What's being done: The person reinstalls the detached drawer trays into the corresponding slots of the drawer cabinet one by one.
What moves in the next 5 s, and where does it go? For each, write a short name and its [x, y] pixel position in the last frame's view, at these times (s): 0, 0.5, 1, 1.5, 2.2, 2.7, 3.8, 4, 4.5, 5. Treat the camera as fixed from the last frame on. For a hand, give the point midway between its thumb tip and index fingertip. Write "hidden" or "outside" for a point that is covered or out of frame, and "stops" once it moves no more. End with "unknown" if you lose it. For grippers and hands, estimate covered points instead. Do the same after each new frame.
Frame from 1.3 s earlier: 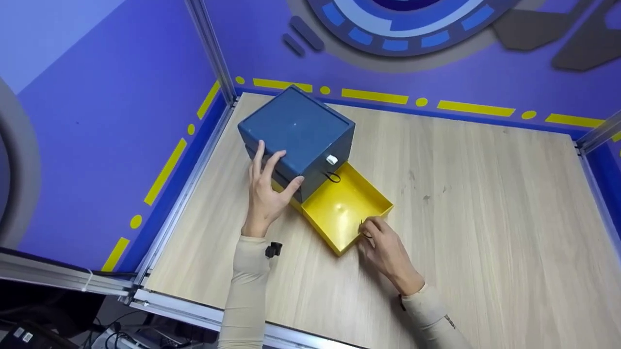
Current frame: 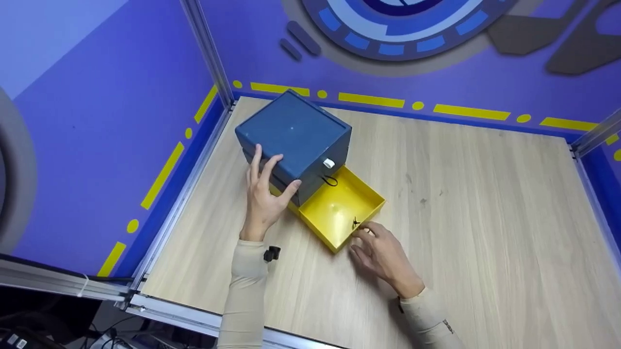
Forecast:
yellow drawer tray: [337, 207] [334, 203] [332, 202] [329, 201] [326, 199] [322, 198] [319, 196] stops
right hand: [355, 245] [346, 239] [343, 236] [339, 231] [330, 222] [325, 217] [319, 213] [325, 212] [358, 160] [343, 133]

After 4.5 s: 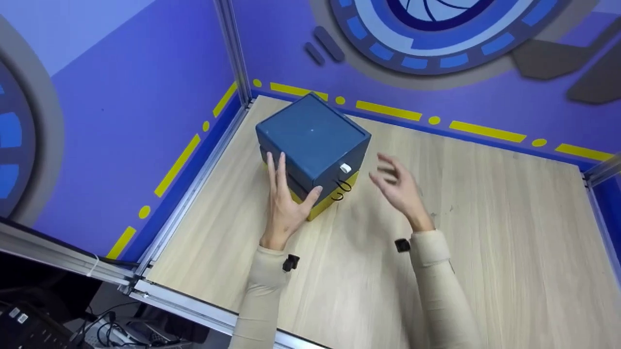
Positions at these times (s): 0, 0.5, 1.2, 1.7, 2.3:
yellow drawer tray: [330, 200] [330, 200] [343, 208] [359, 221] [362, 223]
dark blue drawer cabinet: [313, 148] [313, 149] [341, 157] [371, 168] [378, 170]
left hand: [306, 173] [306, 172] [316, 168] [336, 169] [340, 168]
right hand: [375, 168] [362, 141] [385, 166] [407, 191] [412, 195]

